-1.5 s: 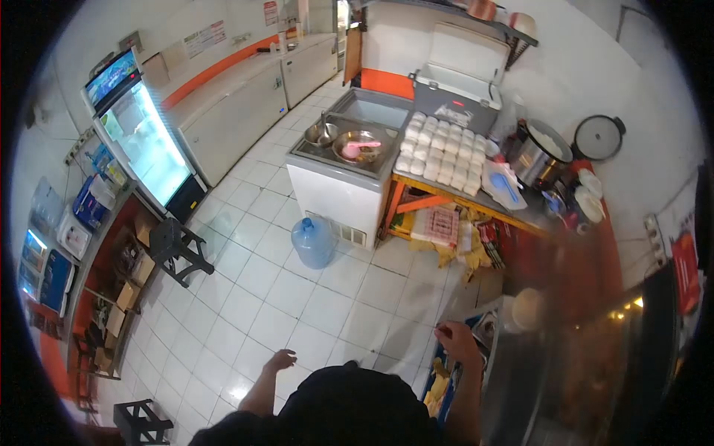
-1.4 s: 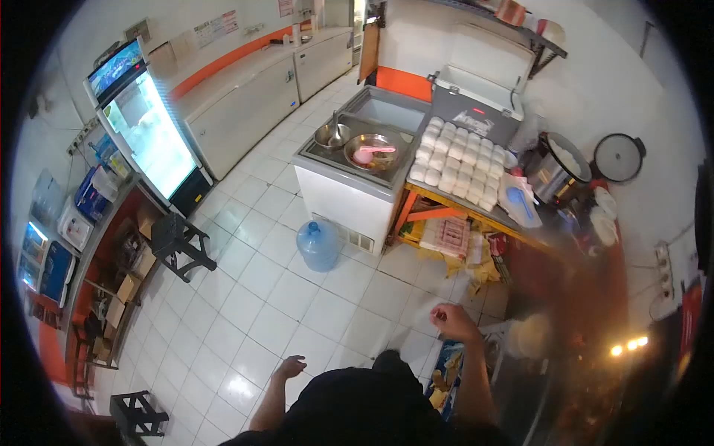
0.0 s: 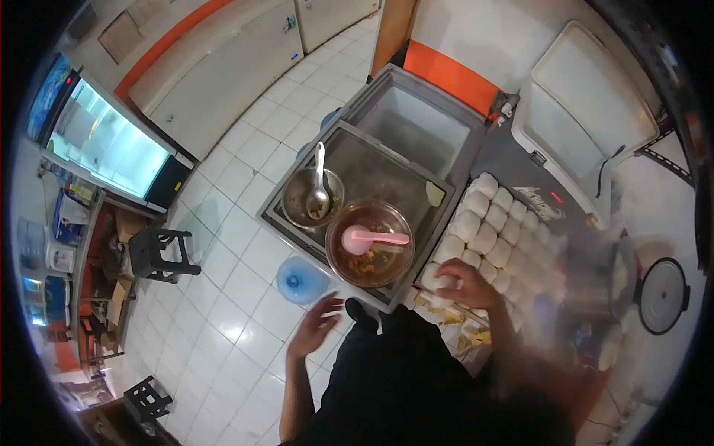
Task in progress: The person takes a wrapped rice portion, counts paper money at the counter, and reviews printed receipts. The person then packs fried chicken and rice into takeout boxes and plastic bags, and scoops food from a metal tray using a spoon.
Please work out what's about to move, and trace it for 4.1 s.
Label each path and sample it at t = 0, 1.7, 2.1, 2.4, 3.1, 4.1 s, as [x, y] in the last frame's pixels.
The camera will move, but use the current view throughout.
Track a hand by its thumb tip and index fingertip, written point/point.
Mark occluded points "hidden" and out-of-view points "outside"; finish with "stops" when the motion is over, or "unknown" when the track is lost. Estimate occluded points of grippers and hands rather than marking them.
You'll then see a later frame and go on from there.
white wrapped rice portion: [436, 278] [346, 282] [328, 339] [314, 255] [389, 59] [313, 340]
brown wooden door panel: [394, 31] [394, 31] [394, 31] [394, 31] [394, 31] [397, 15]
left hand: [337, 317]/[334, 291] [345, 307]/[320, 293] [321, 336]/[309, 329] [317, 260]/[291, 253] [378, 77]/[387, 48] [318, 337]/[304, 341]
right hand: [437, 293]/[438, 277] [386, 152]/[388, 149] [385, 99]/[381, 87] [388, 72]/[377, 70] [399, 151]/[400, 148] outside

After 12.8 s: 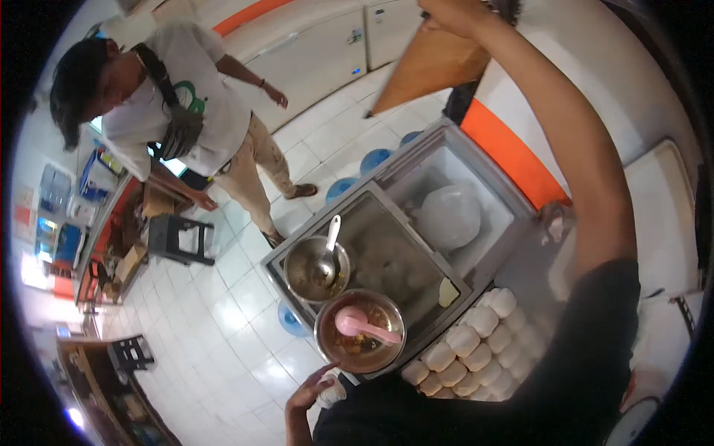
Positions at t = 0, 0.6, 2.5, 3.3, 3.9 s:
white wrapped rice portion: [330, 389] [310, 409] outside hidden hidden
left hand: [332, 376]/[339, 362] [298, 394]/[303, 380] outside outside outside
right hand: [435, 24]/[426, 11] [420, 234]/[420, 215] [218, 414]/[210, 397] [233, 408]/[234, 401] [127, 426]/[130, 425]

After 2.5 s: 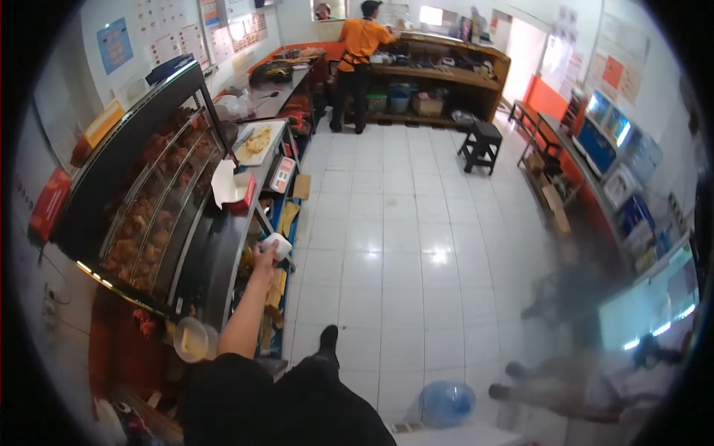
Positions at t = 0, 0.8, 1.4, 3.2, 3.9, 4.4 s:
left hand: [268, 224]/[259, 223] [237, 197]/[232, 199] [342, 138]/[343, 139] [436, 63]/[438, 60] [462, 55]/[463, 52] [459, 49]/[460, 51]
right hand: [514, 429]/[527, 425] [441, 316]/[447, 322] [445, 103]/[445, 108] [470, 72]/[470, 73] [463, 52]/[464, 55] [463, 52]/[463, 53]

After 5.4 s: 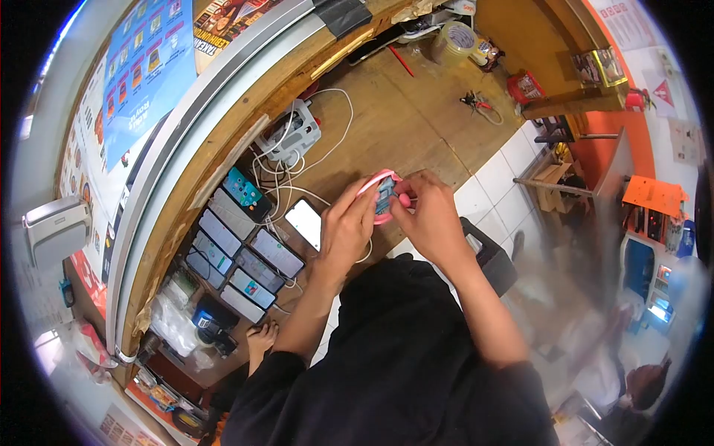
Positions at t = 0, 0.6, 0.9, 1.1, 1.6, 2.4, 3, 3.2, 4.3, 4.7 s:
pink coin purse: [382, 196] [374, 193] [382, 192] [385, 177] [383, 161] [370, 156] [361, 146] stops
folded blue banknote: [384, 197] [386, 205] [435, 185] [481, 195] [587, 249] [586, 232] [621, 192] [621, 192] hidden hidden
white paper receipt: hidden hidden hidden [637, 245] [637, 245] [637, 245] [637, 245] [638, 192] [653, 320] [557, 420]
left hand: [375, 195]/[380, 177] [369, 195]/[370, 181] [377, 198]/[380, 184] [378, 182]/[386, 170] [388, 169]/[392, 153] [375, 152]/[371, 139] [414, 144]/[408, 132] [483, 142]/[477, 126] [512, 227]/[509, 210] [466, 270]/[472, 241]
right hand: [395, 199]/[403, 190] [400, 207]/[403, 198] [458, 183]/[464, 176] [499, 195]/[517, 176] [590, 253]/[588, 244] [588, 242]/[591, 233] [606, 225]/[602, 216] [573, 229]/[569, 224] [514, 222]/[511, 213] [471, 244]/[468, 238]

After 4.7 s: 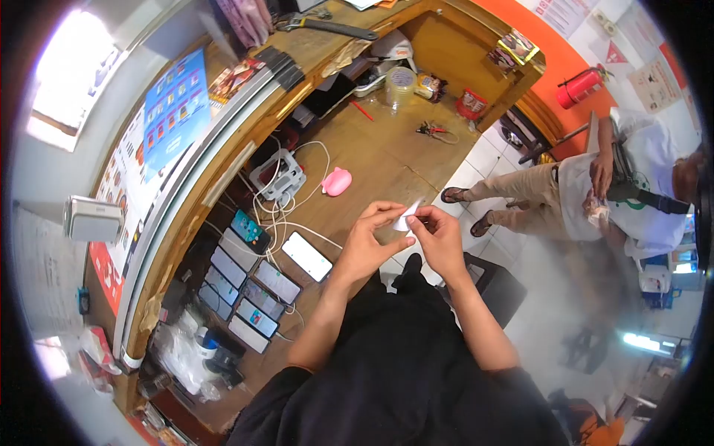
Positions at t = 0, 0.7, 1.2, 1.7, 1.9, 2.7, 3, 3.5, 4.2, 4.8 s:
white paper receipt: [407, 216] [325, 272] [342, 248] [362, 245] [367, 231] [358, 128] [358, 135] [352, 142] stops
red pen: [364, 111] [364, 111] [364, 111] [364, 111] [364, 111] [364, 111] [364, 112] [356, 144] stops
pinkish-purple banknote: hidden hidden hidden hidden hidden [436, 148] [436, 148] [436, 148] [423, 159] [405, 180]
left hand: [406, 233]/[405, 208] [371, 249]/[376, 236] [360, 235]/[351, 214] [366, 235]/[360, 227] [357, 219]/[355, 217] [357, 139]/[352, 125] [359, 142]/[350, 128] [351, 146]/[345, 126] [387, 182]/[384, 166] [394, 163]/[397, 166]
right hand: [410, 215]/[410, 214] [375, 241]/[379, 235] [380, 238]/[379, 233] [399, 230]/[397, 221] [410, 213]/[409, 212] [372, 113]/[372, 111] [373, 123]/[372, 120] [405, 139]/[409, 134] [428, 157]/[432, 152] [419, 180]/[419, 172]

